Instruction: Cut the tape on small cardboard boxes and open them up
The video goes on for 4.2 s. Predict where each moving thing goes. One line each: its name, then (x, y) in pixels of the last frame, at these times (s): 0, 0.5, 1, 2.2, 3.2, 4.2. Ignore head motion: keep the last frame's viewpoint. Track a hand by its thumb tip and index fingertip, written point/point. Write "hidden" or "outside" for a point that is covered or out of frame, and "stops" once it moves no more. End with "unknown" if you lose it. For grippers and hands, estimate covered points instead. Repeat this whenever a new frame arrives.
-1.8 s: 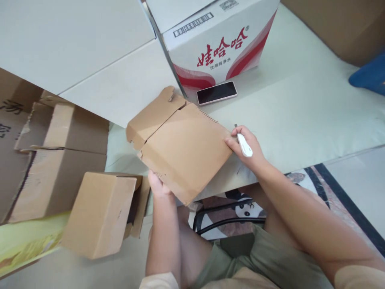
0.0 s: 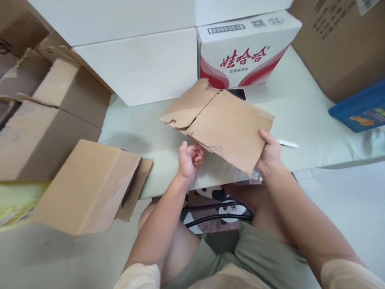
flattened brown cardboard box: (220, 124) (347, 110) (297, 63) stops
white utility knife: (286, 144) outside (337, 94) hidden (129, 111) (215, 143)
small plain cardboard box with clear tape: (90, 189) (90, 189) (90, 189) (90, 189) (106, 169) (161, 150)
left hand: (186, 134)/(198, 154) (212, 151)/(196, 165) (208, 150)/(192, 162) (153, 167)/(143, 182) (210, 189)/(215, 186) (139, 150)/(142, 141)
right hand: (257, 126)/(250, 132) (358, 144)/(374, 158) (312, 91)/(317, 90) unknown

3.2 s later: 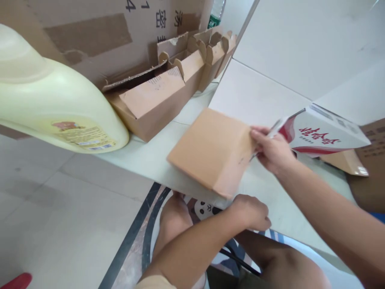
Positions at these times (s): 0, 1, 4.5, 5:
white utility knife: (275, 128) (341, 195) (361, 235) (343, 206)
small plain cardboard box with clear tape: (212, 153) (274, 169) (296, 167) (278, 164)
left hand: (269, 222)/(262, 219) (241, 154)/(246, 148) unknown
right hand: (246, 131)/(252, 130) (317, 181)/(307, 174) (333, 204)/(340, 200) (353, 188)/(319, 183)

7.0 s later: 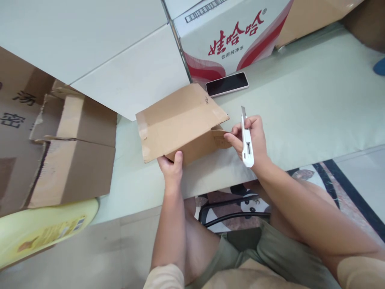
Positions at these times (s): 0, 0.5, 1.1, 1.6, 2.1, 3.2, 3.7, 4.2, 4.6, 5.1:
white utility knife: (247, 140) (246, 141) (261, 138) (270, 132) (282, 133) (271, 133) outside outside (262, 75) (30, 141)
small plain cardboard box with clear tape: (182, 124) (186, 126) (200, 117) (203, 126) (203, 155) (191, 131) outside outside stops
left hand: (178, 151)/(163, 141) (178, 156)/(165, 138) (181, 149)/(172, 144) (166, 158)/(175, 155) (169, 147)/(172, 153) (141, 147)/(155, 134) (132, 153)/(141, 143) (139, 148)/(148, 145) (111, 173)/(120, 170) (67, 208)/(82, 201)
right hand: (224, 135)/(244, 129) (221, 138)/(242, 128) (234, 126)/(250, 125) (246, 120)/(264, 119) (247, 128)/(261, 121) (238, 129)/(236, 127) outside (366, 14)/(382, 9) (238, 98)/(229, 98) (48, 149)/(55, 145)

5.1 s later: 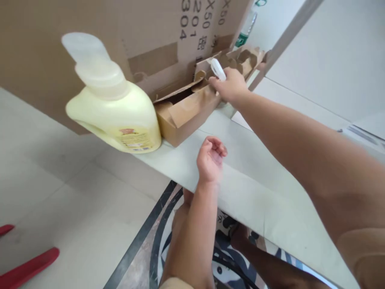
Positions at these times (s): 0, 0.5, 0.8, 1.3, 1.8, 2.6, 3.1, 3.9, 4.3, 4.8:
white utility knife: (218, 70) (247, 93) (264, 105) (379, 231) (349, 196) (322, 213) (346, 218) outside outside (378, 241)
small cardboard box with black hatch marks: (217, 79) (230, 97) (238, 107) (285, 179) (272, 167) (264, 164) (246, 140) (286, 159) (281, 155) (281, 157)
left hand: (213, 142)/(218, 146) (213, 144)/(219, 150) (227, 152)/(228, 172) (270, 156)/(273, 152) (286, 162)/(281, 155) (282, 168)/(280, 149) (257, 146)/(253, 150) (274, 169)/(263, 156) (312, 192)/(302, 181) (316, 200)/(315, 190)

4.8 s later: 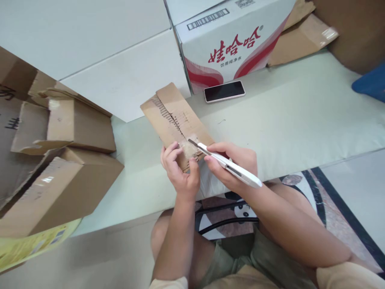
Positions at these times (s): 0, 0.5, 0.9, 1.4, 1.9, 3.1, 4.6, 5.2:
white utility knife: (229, 165) (217, 175) (230, 181) (221, 174) (229, 178) (221, 174) (222, 173) (221, 171)
right hand: (204, 157)/(204, 156) (199, 160)/(199, 166) (207, 163)/(206, 172) (200, 161)/(199, 163) (209, 162)/(208, 171) (201, 160)/(199, 162) stops

